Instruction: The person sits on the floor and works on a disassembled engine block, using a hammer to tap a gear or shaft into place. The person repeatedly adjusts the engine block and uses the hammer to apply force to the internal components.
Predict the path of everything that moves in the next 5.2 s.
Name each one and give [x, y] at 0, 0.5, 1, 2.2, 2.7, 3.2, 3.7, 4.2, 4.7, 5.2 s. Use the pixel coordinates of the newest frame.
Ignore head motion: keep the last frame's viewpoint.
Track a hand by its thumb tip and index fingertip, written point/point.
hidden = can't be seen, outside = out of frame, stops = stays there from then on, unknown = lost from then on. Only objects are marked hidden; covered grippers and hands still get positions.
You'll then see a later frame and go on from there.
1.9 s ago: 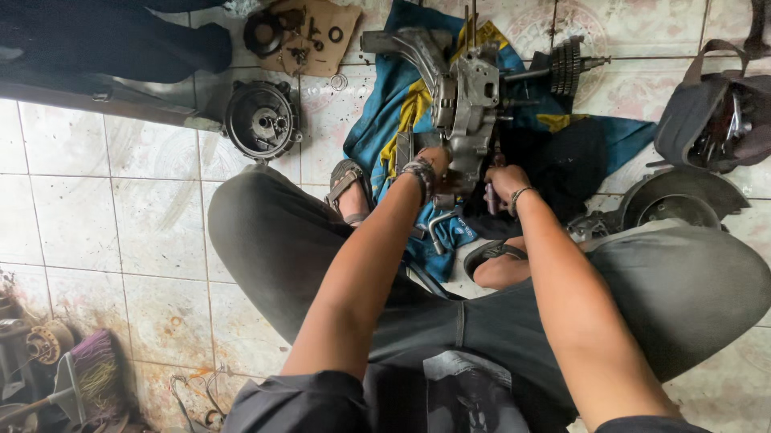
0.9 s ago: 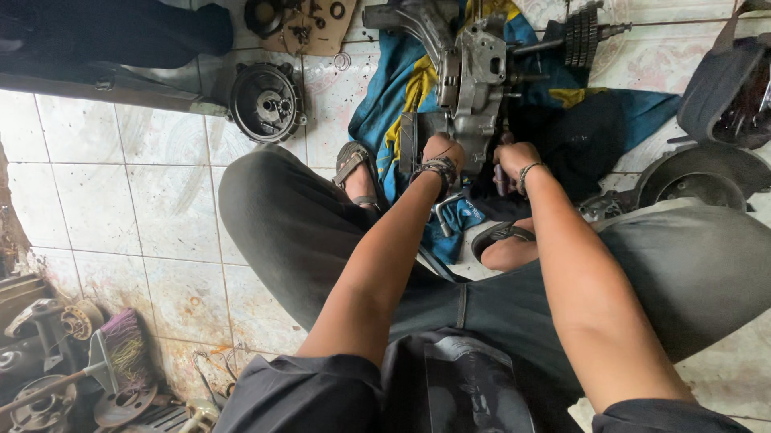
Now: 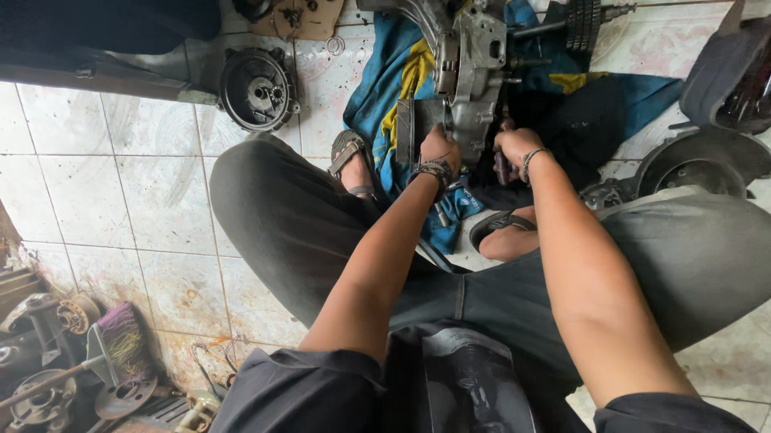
small silver wrench: [447, 115] [440, 124] [433, 122] [442, 126] [443, 123] [443, 122] [443, 120] [442, 119] [430, 130] [432, 134]
pliers with dark red handles: [504, 137] [507, 132] [511, 131] [516, 136] [503, 143] [502, 140] [502, 140] [510, 137] [501, 159] [501, 159]
left hand: [452, 138]/[447, 133] [454, 148]/[445, 145] [435, 127]/[431, 139] [443, 132]/[438, 147] [444, 139]/[441, 151] [446, 141]/[440, 157] [444, 140]/[440, 157] [443, 138]/[440, 156] [433, 146]/[430, 160] [432, 152]/[427, 164]
right hand: [493, 153]/[497, 152] [487, 157]/[480, 160] [487, 164]/[488, 158] [487, 165]/[490, 155] [486, 180]/[491, 165] [485, 181]/[489, 167] [484, 172]/[487, 160] [484, 174]/[491, 167] [507, 135]/[518, 137] [501, 114]/[507, 111]

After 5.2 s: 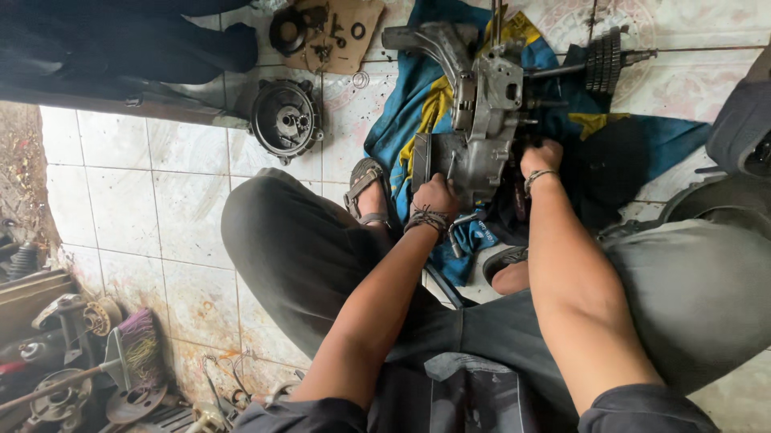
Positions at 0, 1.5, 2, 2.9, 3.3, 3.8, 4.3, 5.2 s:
right hand: [522, 150]/[528, 147] [518, 148]/[516, 149] [507, 145]/[505, 144] [511, 148]/[507, 148] [512, 149]/[509, 149] [507, 143]/[506, 143] [502, 155]/[495, 155] [506, 161]/[500, 164]

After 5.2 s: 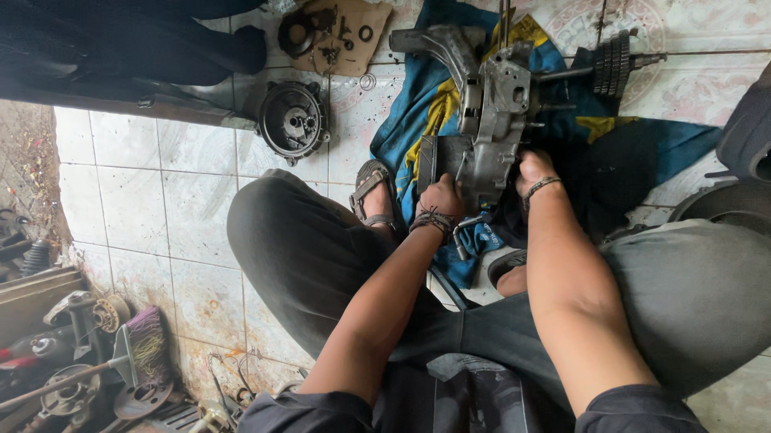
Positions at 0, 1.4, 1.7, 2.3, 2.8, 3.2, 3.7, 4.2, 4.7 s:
small silver wrench: [460, 167] [461, 166] [460, 166] [461, 165] [468, 152] [546, 189] [609, 182] [591, 184] [591, 184]
pliers with dark red handles: [524, 197] [524, 197] [524, 197] [524, 197] [524, 197] [524, 197] [524, 197] [520, 180] [532, 177]
left hand: [463, 186]/[454, 195] [463, 187]/[454, 195] [462, 185]/[454, 194] [464, 184]/[455, 191] [472, 166]/[477, 173] [530, 212]/[527, 191] [480, 168]/[478, 163] [450, 149]/[448, 144] [474, 154]/[463, 142]
right hand: [512, 161]/[506, 163] [509, 156]/[500, 157] [510, 154]/[504, 157] [521, 143]/[521, 144] [533, 116]/[525, 127] [537, 166]/[537, 165] [593, 191]/[593, 191] [517, 197]/[516, 211] [529, 175]/[538, 174]

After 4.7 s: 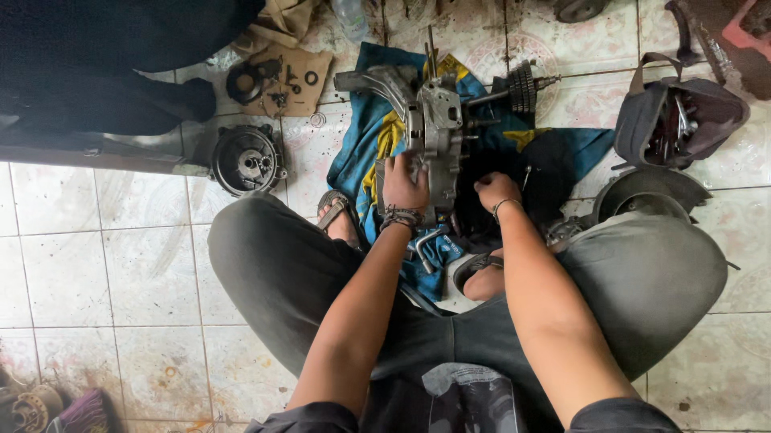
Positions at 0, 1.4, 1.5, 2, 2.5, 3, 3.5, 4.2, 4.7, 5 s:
grey metal engine crankcase: [435, 135] [418, 139] [415, 138] [409, 134] [397, 134] [388, 136] [393, 125] [393, 124] [390, 129] [391, 131]
gear cluster on steel shaft: [520, 89] [520, 89] [520, 89] [520, 89] [520, 89] [520, 89] [520, 91] [523, 111] [495, 171] [467, 186]
pliers with dark red handles: [478, 188] hidden hidden hidden [457, 172] [513, 177] [496, 161] [496, 161] hidden hidden
black cloth: [528, 180] [528, 180] [528, 180] [528, 180] [521, 179] [510, 192] [530, 178] stops
left hand: [426, 170]/[415, 161] [451, 134]/[421, 81] [448, 133]/[418, 81] [436, 125]/[416, 68] [424, 130]/[400, 87] [412, 123]/[383, 85] [411, 120]/[392, 76] stops
right hand: [476, 187]/[482, 186] [433, 165]/[443, 175] [430, 164]/[440, 173] [430, 171]/[439, 179] [447, 212]/[468, 188] [501, 183]/[534, 186] [549, 64]/[543, 99] [566, 95]/[544, 102] [535, 156]/[514, 168] [504, 168]/[487, 177]

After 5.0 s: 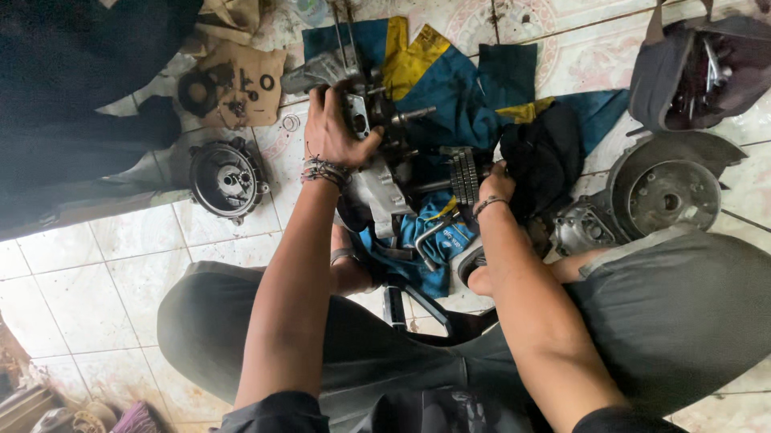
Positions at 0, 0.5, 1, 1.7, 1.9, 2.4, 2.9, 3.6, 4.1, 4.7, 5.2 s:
grey metal engine crankcase: [364, 144] [367, 140] [372, 135] [386, 135] [384, 136] [404, 139] [405, 144] [393, 146] [398, 142] [399, 144] [398, 148]
gear cluster on steel shaft: [463, 178] [443, 173] [425, 172] [430, 178] [429, 175] [442, 181] stops
left hand: [384, 136]/[348, 85] [387, 132]/[351, 86] [396, 127]/[360, 78] [411, 127]/[378, 88] [420, 125]/[380, 78] [328, 189]/[329, 191] [340, 195]/[343, 201] [346, 194]/[346, 200] [352, 195]/[347, 201] [356, 194]/[343, 204] [352, 204]/[348, 209]
right hand: [501, 156]/[484, 165] [486, 154]/[470, 159] [466, 155]/[448, 160] [450, 163]/[444, 180] [451, 166]/[440, 176] [446, 164]/[441, 174] [445, 164]/[443, 163] [442, 171]/[448, 167] [446, 173]/[445, 174] [451, 163]/[454, 167] [455, 175]/[455, 180]

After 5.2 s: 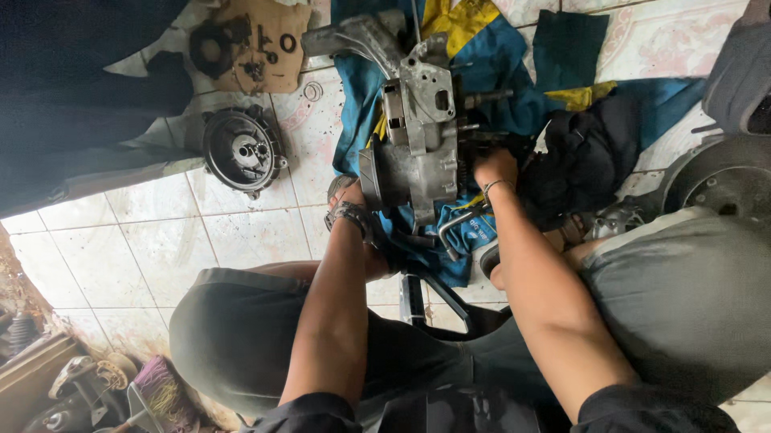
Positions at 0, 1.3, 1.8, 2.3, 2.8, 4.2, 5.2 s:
grey metal engine crankcase: [422, 125] [420, 124] [423, 123] [419, 122] [420, 121] [432, 124] [441, 123]
left hand: [367, 183]/[362, 187] [368, 170]/[357, 184] [381, 199]/[370, 181] [373, 172]/[366, 174] [364, 177]/[357, 180] [368, 179]/[368, 178] [366, 168]/[369, 181]
right hand: [483, 160]/[482, 165] [459, 155]/[460, 153] [464, 158]/[470, 150] [461, 153]/[469, 157] [483, 151]/[485, 156] [458, 149]/[460, 154] [461, 156]/[461, 159]

